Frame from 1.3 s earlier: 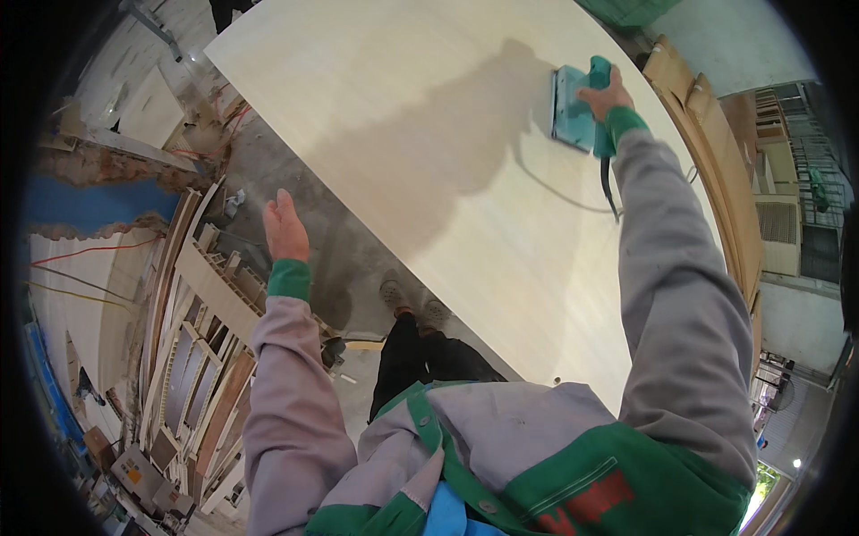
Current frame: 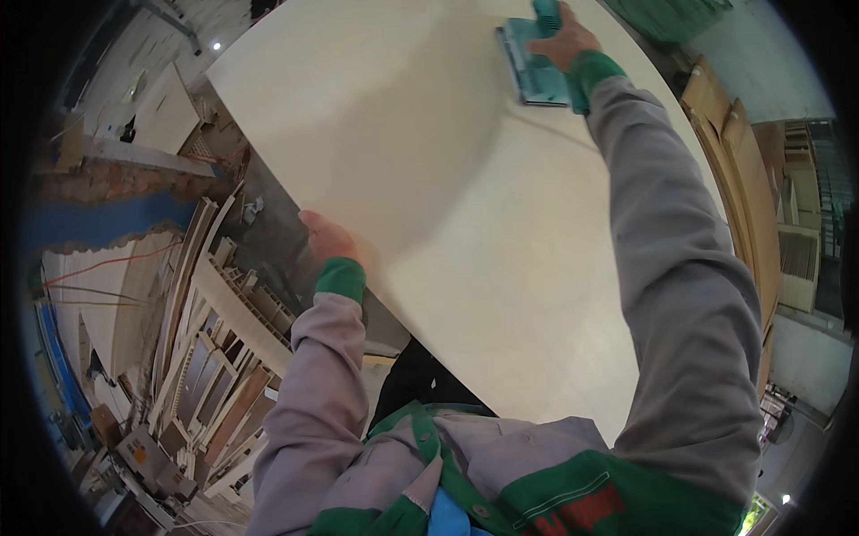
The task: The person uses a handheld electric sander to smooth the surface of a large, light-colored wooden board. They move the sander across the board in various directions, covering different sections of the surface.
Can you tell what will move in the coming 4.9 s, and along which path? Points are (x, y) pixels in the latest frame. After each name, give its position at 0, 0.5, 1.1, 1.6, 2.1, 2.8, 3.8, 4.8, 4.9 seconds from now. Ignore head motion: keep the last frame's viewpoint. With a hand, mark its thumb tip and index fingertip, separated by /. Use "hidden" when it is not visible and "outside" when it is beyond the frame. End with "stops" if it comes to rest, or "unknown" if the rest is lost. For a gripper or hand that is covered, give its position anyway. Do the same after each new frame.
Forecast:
teal electric sander: (540, 56) (365, 214) (431, 348) (250, 163) (263, 161) (319, 223) (230, 92) (208, 70) (227, 43)
left hand: (299, 210)/(324, 220) (290, 203)/(305, 197) (498, 397)/(493, 375) (251, 98)/(255, 100) (257, 75)/(263, 82) (354, 228)/(349, 224) (235, 70)/(237, 69) (213, 26)/(215, 35) outside
right hand: (537, 44)/(561, 5) (374, 230)/(350, 145) (469, 409)/(470, 382) (252, 161)/(263, 134) (249, 150)/(256, 109) (342, 296)/(346, 254) (228, 133)/(239, 108) (211, 77)/(225, 63) (220, 45)/(234, 27)

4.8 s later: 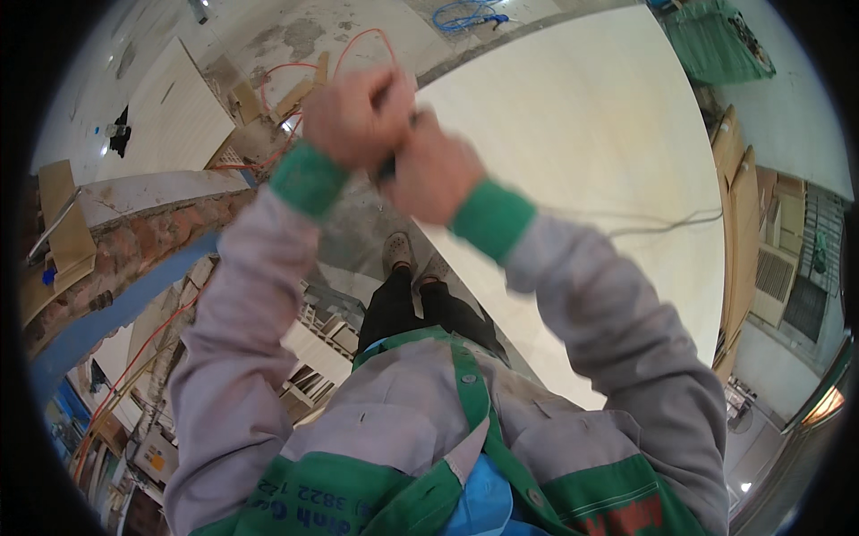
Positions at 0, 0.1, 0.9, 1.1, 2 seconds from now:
teal electric sander: (389, 163) (413, 116) (548, 197) (632, 128) (580, 349)
left hand: (408, 87)/(397, 95) (433, 19)/(422, 27) (609, 158)/(590, 142) (547, 65)/(517, 33) (379, 90)/(350, 104)
right hand: (393, 174)/(400, 143) (397, 112)/(408, 76) (543, 189)/(562, 157) (640, 125)/(671, 88) (562, 378)/(610, 354)

